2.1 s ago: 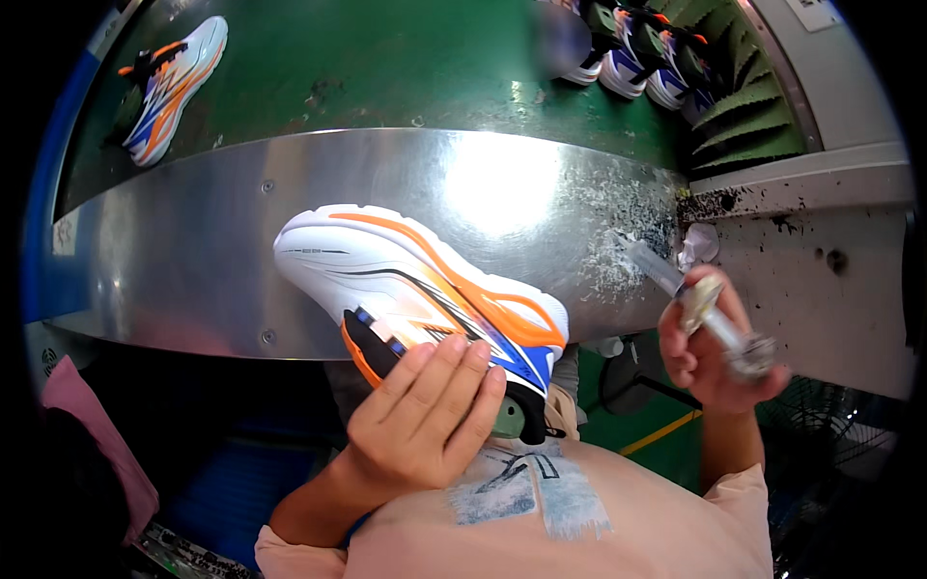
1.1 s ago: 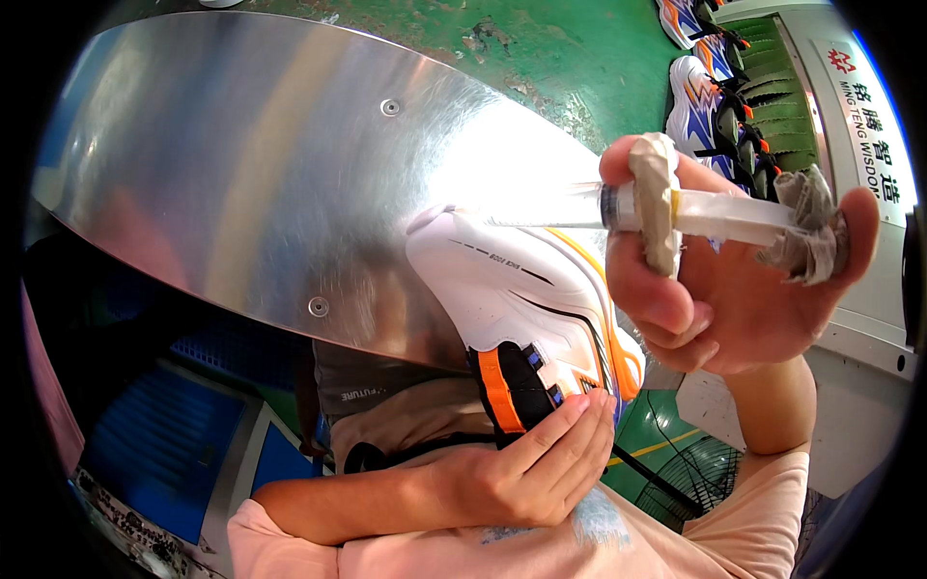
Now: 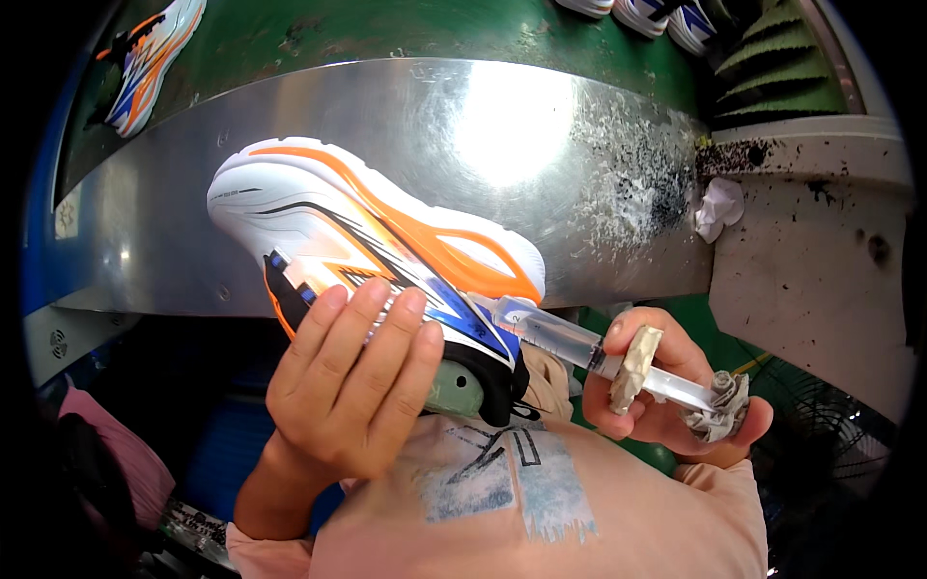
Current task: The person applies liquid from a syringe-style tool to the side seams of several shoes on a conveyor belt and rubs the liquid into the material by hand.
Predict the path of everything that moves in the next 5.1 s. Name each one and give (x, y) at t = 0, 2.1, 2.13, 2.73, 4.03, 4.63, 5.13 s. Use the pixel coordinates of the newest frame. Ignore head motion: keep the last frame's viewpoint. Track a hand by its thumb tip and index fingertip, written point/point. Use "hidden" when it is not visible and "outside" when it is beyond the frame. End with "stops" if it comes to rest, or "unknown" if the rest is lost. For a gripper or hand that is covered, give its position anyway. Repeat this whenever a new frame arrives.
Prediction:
clear syringe with taped grips: (608, 362) (601, 272) (599, 258) (498, 265) (596, 366) (536, 366) (562, 280)
white, orange and blue sneaker: (380, 268) (442, 243) (444, 236) (355, 302) (299, 260) (302, 199) (330, 65)
left hand: (410, 358)/(423, 330) (488, 268)/(532, 191) (494, 293)/(547, 219) (400, 393)/(394, 395) (279, 316)/(196, 248) (243, 211)/(249, 102) (309, 30)/(302, 18)
right hand: (761, 391)/(576, 330) (697, 288)/(602, 252) (694, 270)/(603, 240) (850, 76)/(499, 259) (768, 448)/(587, 330) (629, 534)/(511, 319) (522, 422)/(557, 258)

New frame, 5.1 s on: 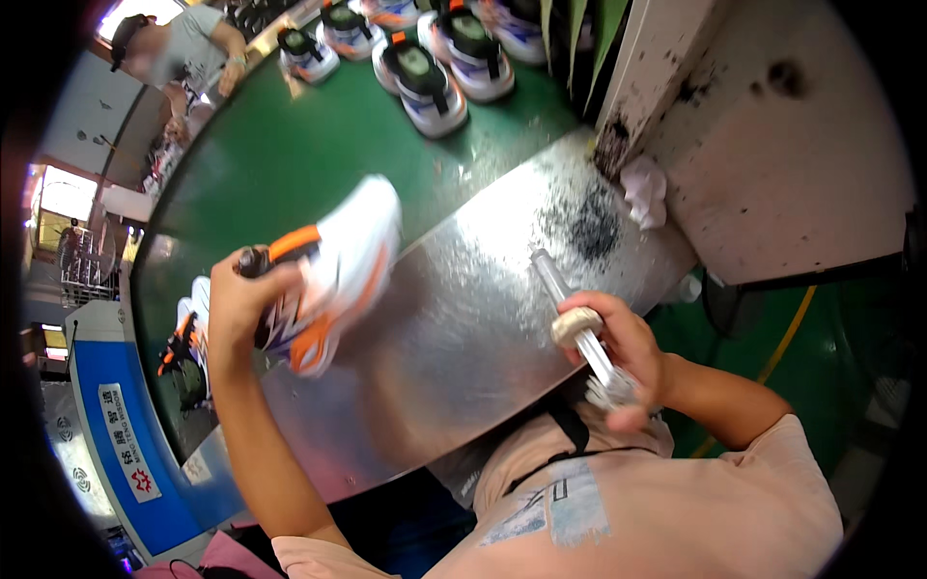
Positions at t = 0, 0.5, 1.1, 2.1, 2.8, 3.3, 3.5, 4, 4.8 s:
clear syringe with taped grips: (575, 321) (553, 290) (496, 263) (528, 285) (554, 308) (605, 267) (585, 249) (590, 294) (574, 262)
white, orange and blue sneaker: (326, 275) (380, 133) (342, 148) stops
white, orange and blue sneaker: (196, 340) (196, 340) (196, 340) (196, 340) (218, 327) (272, 328) (301, 279) (306, 333) (373, 357)
left hand: (293, 275)/(281, 266) (387, 186)/(356, 152) (485, 415)/(477, 399) (490, 476)/(490, 467) (217, 345)/(211, 343) (251, 346)/(227, 337) (277, 291)/(250, 280) (287, 370)/(260, 364) (401, 397)/(383, 365)
right hand: (609, 436)/(565, 306) (541, 334)/(546, 259) (491, 314)/(489, 240) (516, 342)/(519, 255) (548, 353)/(543, 276) (589, 283)/(594, 265) (580, 274)/(578, 231) (579, 320)/(572, 274) (588, 307)/(568, 229)

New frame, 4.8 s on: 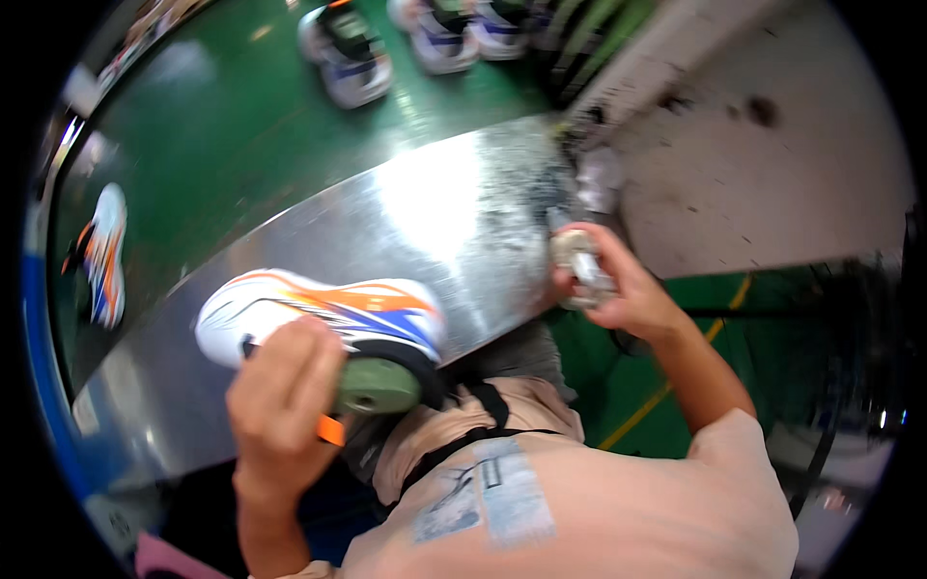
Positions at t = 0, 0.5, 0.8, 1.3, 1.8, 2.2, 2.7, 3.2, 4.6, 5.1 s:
clear syringe with taped grips: (575, 258) (454, 239) (255, 302) (267, 280) (370, 309) (406, 409) (499, 378) (507, 322) (445, 270) (437, 378)
white, orange and blue sneaker: (326, 330) (361, 369) (410, 341) (444, 316) (399, 342) (342, 375) (328, 391) (452, 295) (343, 376) (403, 415)
left hand: (347, 389)/(334, 344) (432, 434)/(440, 419) (474, 422)/(478, 408) (487, 421)/(485, 401) (461, 432)/(466, 413) (410, 441)/(417, 426) (382, 462)/(340, 422) (305, 410)/(280, 318) (395, 406)/(388, 349) (450, 468)/(454, 484)
right hand: (589, 308)/(567, 223) (789, 130)/(428, 198) (193, 54)/(225, 283) (147, 101)/(250, 258) (672, 61)/(354, 295) (561, 366)/(467, 355) (676, 315)/(500, 371) (644, 325)/(442, 348) (543, 187)/(446, 243) (638, 80)/(458, 356)

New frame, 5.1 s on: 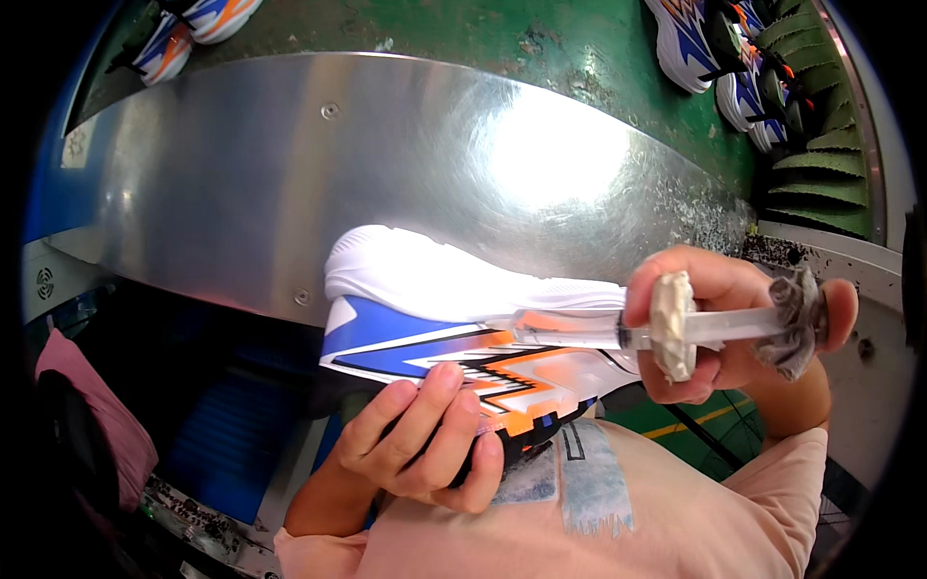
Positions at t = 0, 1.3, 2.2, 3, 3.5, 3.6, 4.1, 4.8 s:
clear syringe with taped grips: (649, 330) (703, 337) (701, 343) (579, 255) stops
white, orange and blue sneaker: (471, 336) (356, 280) (369, 176) (434, 60) outside stops
left hand: (479, 416)/(490, 437) (301, 345)/(233, 312) (306, 184)/(318, 85) (407, 67)/(378, 20) (419, 28)/outside (338, 164)/(342, 143) (293, 314)/(305, 315) (328, 336)/(339, 340)
right hand: (874, 246)/(625, 316) (769, 397)/(561, 351) (586, 495)/(525, 310) (517, 270)/(562, 214) (556, 333)/(572, 320) (566, 340)/(565, 340) (527, 338)/(520, 351) (513, 303)/(509, 314)

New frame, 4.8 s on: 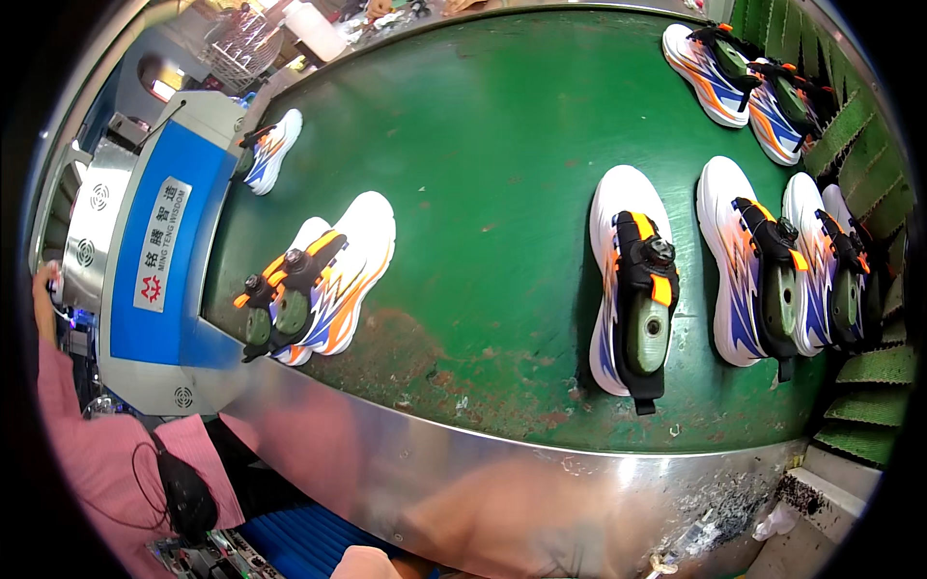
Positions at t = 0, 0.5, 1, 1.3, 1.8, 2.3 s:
left hand: (460, 477)/(470, 480) (461, 481)/(471, 483) (442, 469)/(449, 467) (436, 468)/(438, 464) (451, 462)/(450, 459) (455, 496)/(451, 491)
right hand: (645, 452)/(640, 462) (647, 456)/(642, 464) (634, 482)/(629, 487) (605, 551)/(600, 555) (603, 536)/(598, 539) (662, 521)/(660, 525)

